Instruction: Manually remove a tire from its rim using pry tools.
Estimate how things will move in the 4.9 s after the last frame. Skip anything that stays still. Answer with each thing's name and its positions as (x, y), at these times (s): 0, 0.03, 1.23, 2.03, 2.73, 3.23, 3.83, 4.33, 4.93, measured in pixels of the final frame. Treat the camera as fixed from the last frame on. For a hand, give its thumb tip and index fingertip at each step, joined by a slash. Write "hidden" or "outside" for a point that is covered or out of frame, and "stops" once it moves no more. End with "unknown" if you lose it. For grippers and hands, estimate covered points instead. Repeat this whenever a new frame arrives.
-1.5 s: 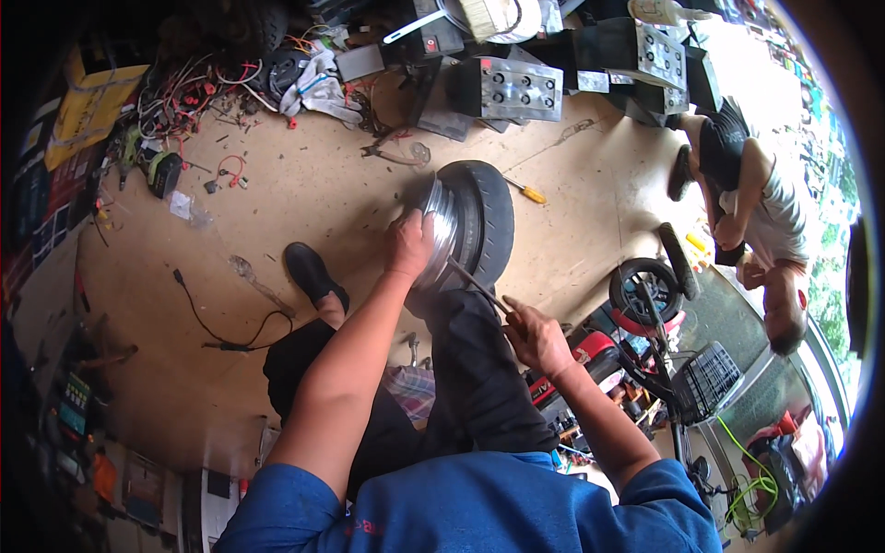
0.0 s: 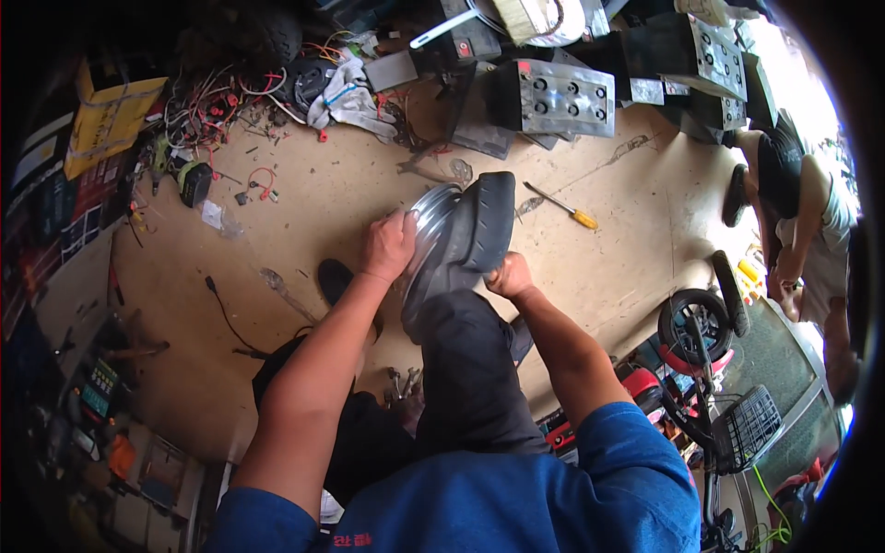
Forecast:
silver metal wheel rim: (430, 238) (433, 231) (464, 253) (481, 263) (486, 262) (475, 270) (486, 296) (485, 286) (440, 278)
black rubber tire: (473, 241) (476, 237) (503, 223) (514, 252) (530, 242) (515, 274) (523, 286) (528, 275) (558, 284)
left hand: (416, 216)/(407, 228) (417, 212)/(409, 223) (482, 231)/(468, 239) (496, 246)/(482, 251) (499, 271)/(488, 269) (484, 259)/(464, 268) (496, 303)/(492, 295) (505, 292)/(493, 305) (429, 303)/(438, 308)
right hand: (482, 269)/(487, 264) (479, 263)/(484, 258) (546, 213)/(553, 235) (567, 235)/(568, 240) (582, 235)/(572, 242) (542, 211)/(565, 218) (568, 231)/(566, 256) (585, 218)/(579, 240) (631, 230)/(633, 245)

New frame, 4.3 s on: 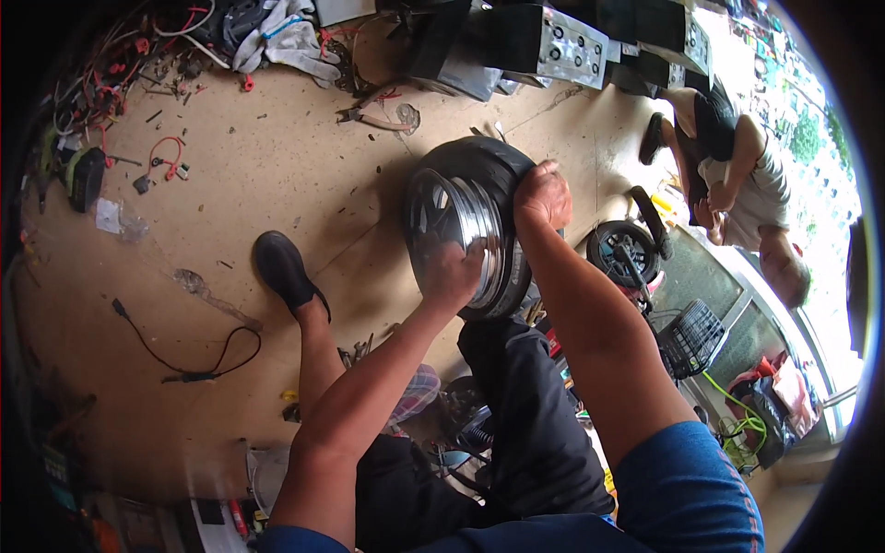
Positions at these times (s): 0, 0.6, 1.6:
silver metal wheel rim: (454, 238) (424, 234) (373, 219)
black rubber tire: (492, 221) (507, 227) (479, 268)
left hand: (479, 240)/(463, 256) (420, 264)/(424, 269) (377, 238)/(362, 225)
right hand: (552, 162)/(540, 183) (581, 172)/(579, 186) (494, 297)/(521, 253)

